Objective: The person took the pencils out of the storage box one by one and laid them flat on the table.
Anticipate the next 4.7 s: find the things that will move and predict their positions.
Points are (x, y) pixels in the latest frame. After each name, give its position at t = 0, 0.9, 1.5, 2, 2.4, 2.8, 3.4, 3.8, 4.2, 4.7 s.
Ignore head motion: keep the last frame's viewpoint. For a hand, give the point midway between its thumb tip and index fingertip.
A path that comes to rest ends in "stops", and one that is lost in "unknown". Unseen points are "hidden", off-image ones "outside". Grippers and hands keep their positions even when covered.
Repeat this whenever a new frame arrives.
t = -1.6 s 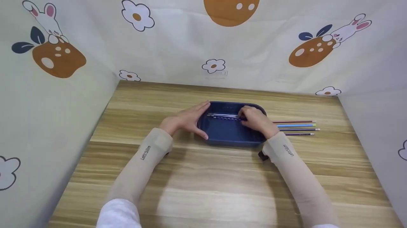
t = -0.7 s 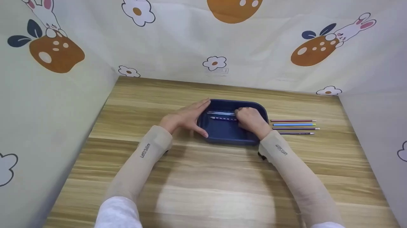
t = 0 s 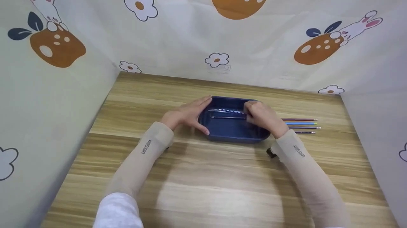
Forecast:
purple pencil with white dots: (233, 112) (275, 113) (294, 125) (297, 134) stops
right hand: (245, 116) (284, 117) (302, 131) (303, 138) (303, 140) (304, 139) (299, 134) (278, 122) (256, 118) (241, 120)

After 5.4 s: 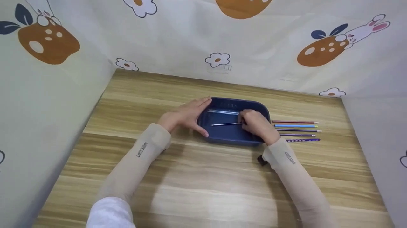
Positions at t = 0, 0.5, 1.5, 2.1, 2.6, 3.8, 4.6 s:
black pencil: (232, 124) (233, 125) (260, 113) (293, 129) (300, 141) (295, 146) (298, 146)
right hand: (239, 124) (239, 126) (269, 117) (300, 134) (306, 147) (301, 140) (264, 121)

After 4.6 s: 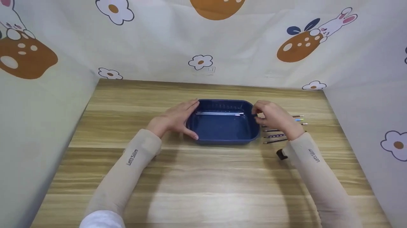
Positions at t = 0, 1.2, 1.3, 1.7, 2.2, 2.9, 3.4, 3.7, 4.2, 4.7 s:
teal blue pencil: (219, 113) (219, 116) (219, 116) (219, 116) (219, 116) (251, 115) (286, 133) (293, 142) (289, 143) (289, 143)
right hand: (251, 118) (227, 120) (227, 120) (226, 118) (224, 123) (261, 119) (297, 136) (303, 144) (299, 143) (297, 139)

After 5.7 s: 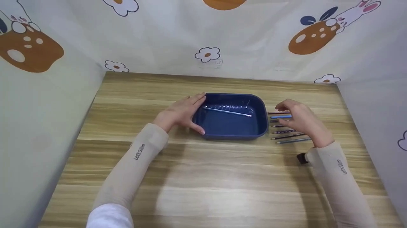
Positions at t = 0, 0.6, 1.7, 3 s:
light blue pencil: (228, 112) (228, 112) (225, 114) (296, 144)
right hand: (275, 116) (247, 116) (241, 114) (309, 142)

